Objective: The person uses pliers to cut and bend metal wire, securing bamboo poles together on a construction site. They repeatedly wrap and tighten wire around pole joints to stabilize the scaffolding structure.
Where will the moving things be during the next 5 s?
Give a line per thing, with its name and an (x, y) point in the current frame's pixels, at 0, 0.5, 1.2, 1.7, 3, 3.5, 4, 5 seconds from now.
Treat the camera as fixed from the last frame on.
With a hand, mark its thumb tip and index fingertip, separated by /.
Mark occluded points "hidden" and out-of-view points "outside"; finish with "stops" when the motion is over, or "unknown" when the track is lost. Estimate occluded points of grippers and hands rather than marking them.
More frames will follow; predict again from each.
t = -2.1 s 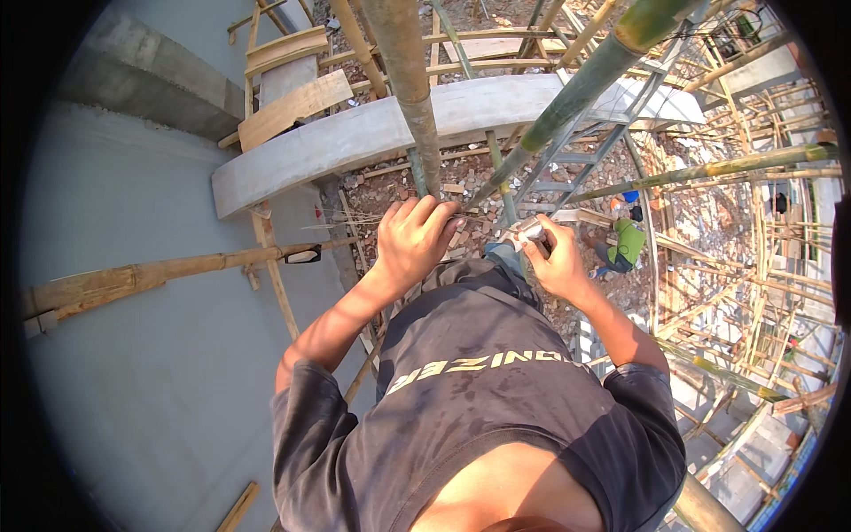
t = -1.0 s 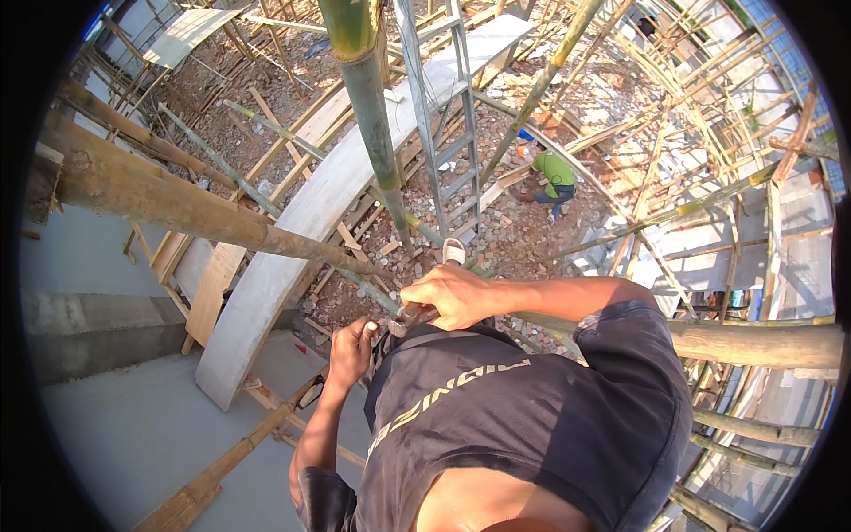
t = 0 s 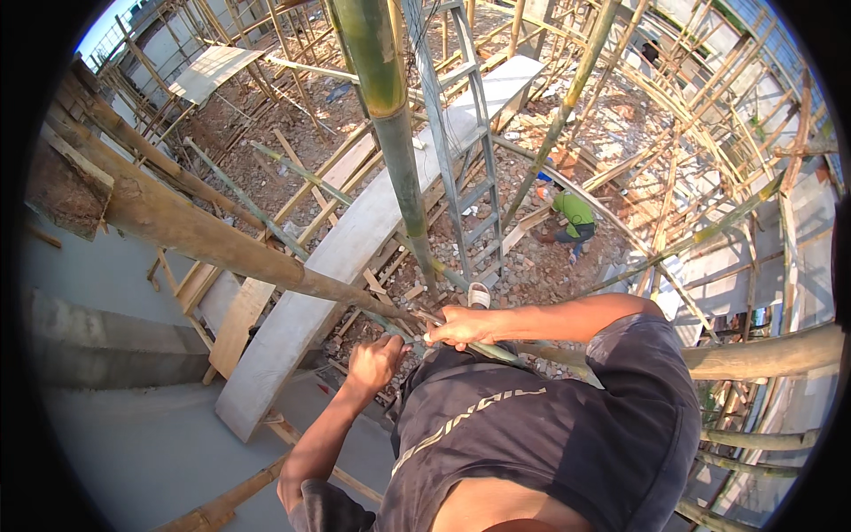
metal pincer pliers with green handles: (449, 330) (444, 322) (462, 319) (466, 324) (475, 310) (466, 310) (472, 296) (507, 318)
length of dark tie wire: (414, 340) (424, 354) (418, 316) (426, 336) (418, 325) (424, 335) (434, 343) (427, 356)
left hand: (410, 349)/(393, 351) (406, 348)/(401, 376) (396, 340)/(404, 323) (422, 354)/(407, 351) (379, 346)/(389, 323) (404, 355)/(390, 363) (399, 344)/(422, 369) (367, 374)/(347, 377)
right hand: (426, 337)/(431, 341) (440, 340)/(438, 335) (431, 328)/(442, 333) (441, 337)/(450, 334) (451, 321)/(458, 325) (466, 317)/(465, 312) (462, 299)/(466, 299) (492, 333)/(494, 327)

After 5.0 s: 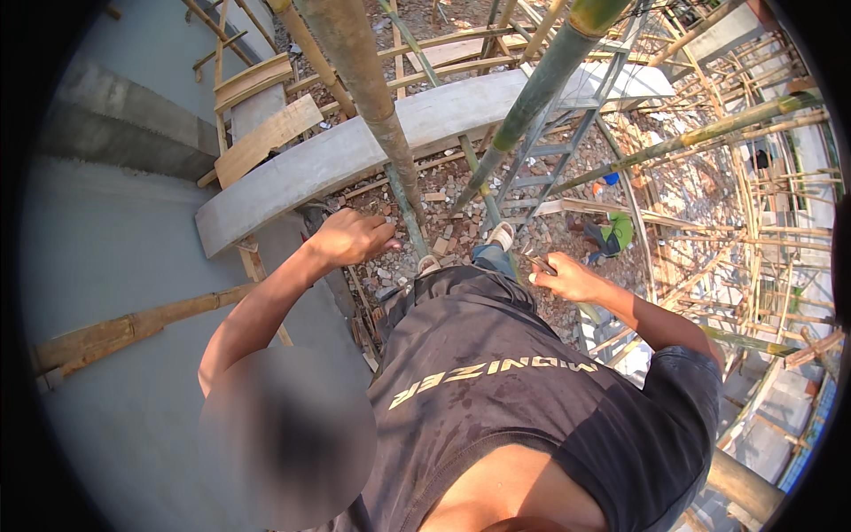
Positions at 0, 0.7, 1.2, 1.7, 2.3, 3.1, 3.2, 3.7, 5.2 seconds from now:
metal pincer pliers with green handles: (553, 275) (573, 234) (573, 262) (572, 291) (585, 223) (537, 254) (537, 243) (546, 204) (536, 231)
length of dark tie wire: (465, 263) (484, 246) (478, 263) (468, 292) (478, 245) (425, 236) (415, 216) (374, 167) (379, 163)
left hand: (397, 248)/(373, 240) (417, 275)/(422, 305) (399, 267)/(416, 244) (388, 288)/(375, 285) (383, 276)/(361, 311) (343, 243)/(338, 239) (331, 221)/(324, 217) (281, 87)/(277, 67) unknown
right hand: (532, 279)/(536, 275) (560, 233)/(567, 223) (551, 259)/(558, 262) (555, 298)/(557, 293) (571, 208)/(581, 207) (516, 241)/(515, 242) (521, 232)/(518, 231) (523, 206)/(526, 208) (513, 226)/(513, 231)

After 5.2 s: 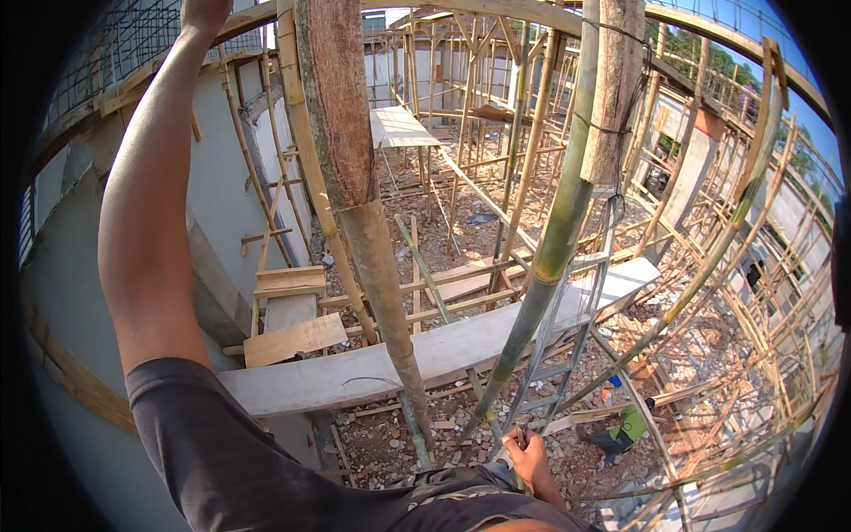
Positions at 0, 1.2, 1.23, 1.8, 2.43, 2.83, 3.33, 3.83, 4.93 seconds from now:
metal pincer pliers with green handles: (524, 440) (582, 327) (574, 317) (476, 78) (480, 59) (456, 37) (452, 34) (484, 18) (525, 32)
length of dark tie wire: (399, 388) hidden hidden (383, 51) (389, 15) (378, 2) (239, 59) (412, 39) (480, 47)
left hand: outside (293, 184)/(295, 169) (293, 181)/(295, 166) (299, 44)/(302, 27) (271, 27)/(267, 35) (236, 31)/(230, 39) (227, 39)/(236, 45) outside outside
right hand: (504, 438)/(505, 443) (562, 326)/(563, 330) (552, 310)/(554, 312) (447, 62)/(453, 71) (437, 34)/(441, 43) (414, 15)/(426, 29) (400, 6)/(411, 24) outside outside

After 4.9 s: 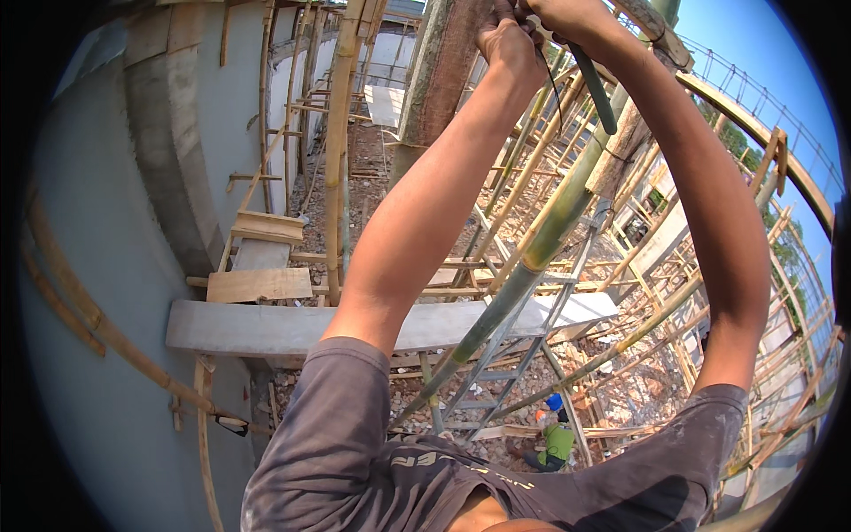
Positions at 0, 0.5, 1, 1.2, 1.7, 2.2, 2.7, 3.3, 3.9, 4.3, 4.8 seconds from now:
metal pincer pliers with green handles: (585, 66) (588, 70) (659, 92) (678, 109) (605, 115) (481, 68) (544, 97) (552, 115) (525, 404) (480, 435) (582, 412)
length of dark tie wire: (547, 64) (544, 66) (506, 58) (423, 13) (493, 13) (494, 11) (498, 32) (472, 84) (483, 333) (466, 411) (450, 397)
left hand: (500, 2)/(522, 13) (495, 5)/(520, 15) outside outside outside outside outside/(474, 1) (346, 85)/(343, 94) (328, 283)/(326, 277) (455, 402)/(468, 391) (431, 396)/(441, 389)
right hand: (530, 1)/(530, 12) (528, 6)/(529, 17) (614, 9)/(619, 7) (643, 22)/(651, 21) (578, 8)/(580, 37) (461, 68)/(471, 73) (519, 81)/(526, 84) (542, 120)/(548, 122) (520, 396)/(528, 396) (475, 437)/(481, 424) (602, 415)/(606, 392)

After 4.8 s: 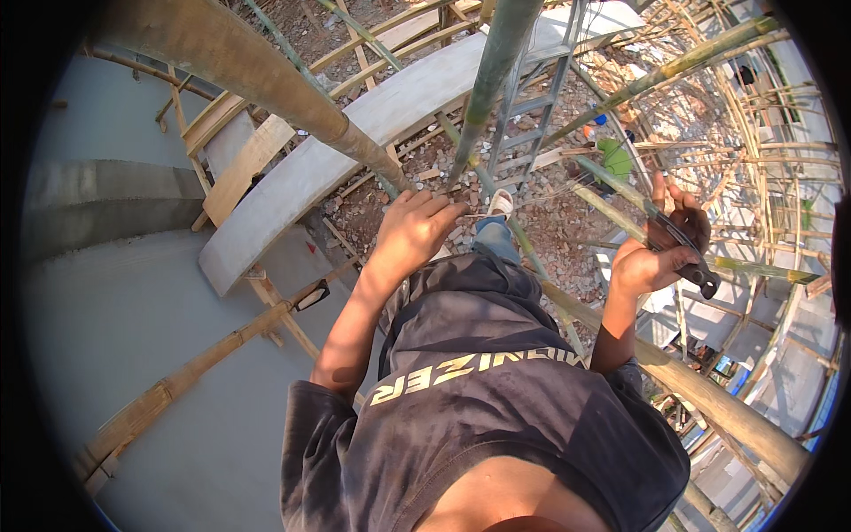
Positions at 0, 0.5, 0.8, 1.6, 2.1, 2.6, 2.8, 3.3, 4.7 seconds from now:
metal pincer pliers with green handles: (665, 237) (574, 246) (558, 249) (534, 277) (531, 282) (534, 277) (537, 276) (546, 289) (526, 293)
length of dark tie wire: (476, 215) (443, 190) (436, 215) (461, 239) (460, 253) (467, 257) (467, 258) (479, 271) (474, 301)
left hand: (451, 223)/(460, 210) (429, 213)/(430, 201) (426, 225)/(423, 213) (434, 248)/(426, 241) (434, 257)/(429, 249) (433, 264)/(420, 255) (433, 265)/(421, 258) (441, 280)/(439, 271) (470, 306)/(507, 261)
right hand: (694, 256)/(696, 206) (573, 254)/(564, 223) (556, 266)/(544, 228) (563, 298)/(523, 270) (559, 296)/(509, 258) (571, 293)/(523, 262) (575, 294)/(529, 270) (556, 311)/(561, 313) (538, 306)/(551, 285)

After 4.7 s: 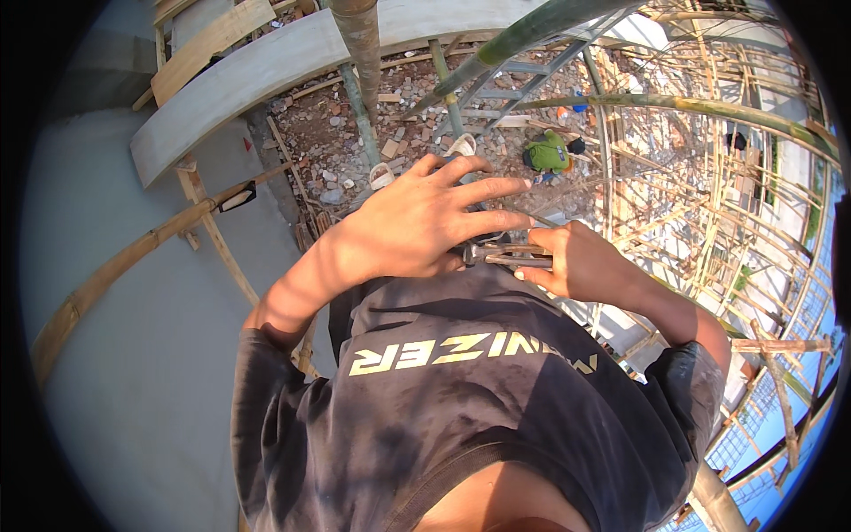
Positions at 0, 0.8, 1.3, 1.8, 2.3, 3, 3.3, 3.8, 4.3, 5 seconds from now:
metal pincer pliers with green handles: (512, 255) (541, 202) (483, 172) (451, 172) (448, 158) (458, 154) (464, 149) (498, 208) (509, 204) (516, 229)
length of dark tie wire: (459, 250) (382, 152) (325, 104) (264, 90) (265, 75) (280, 50) (287, 39) (265, 90) (361, 76) (430, 189)
left hand: (457, 255)/(525, 220) (478, 238)/(458, 183) (490, 175)/(506, 166) (447, 100)/(453, 147) (427, 147)/(473, 188) (484, 162)/(478, 197) (513, 177)/(495, 201) (552, 263)/(521, 250) (464, 275)/(472, 206) (450, 234)/(465, 203)
right hand: (523, 273)/(539, 255) (512, 241)/(528, 230) (470, 228)/(471, 212) (495, 243)/(470, 243) (520, 212)/(473, 251) (482, 242)/(490, 263) (472, 243)/(483, 254) (522, 303)/(471, 223) (496, 242)/(514, 221) (514, 233)/(524, 222)

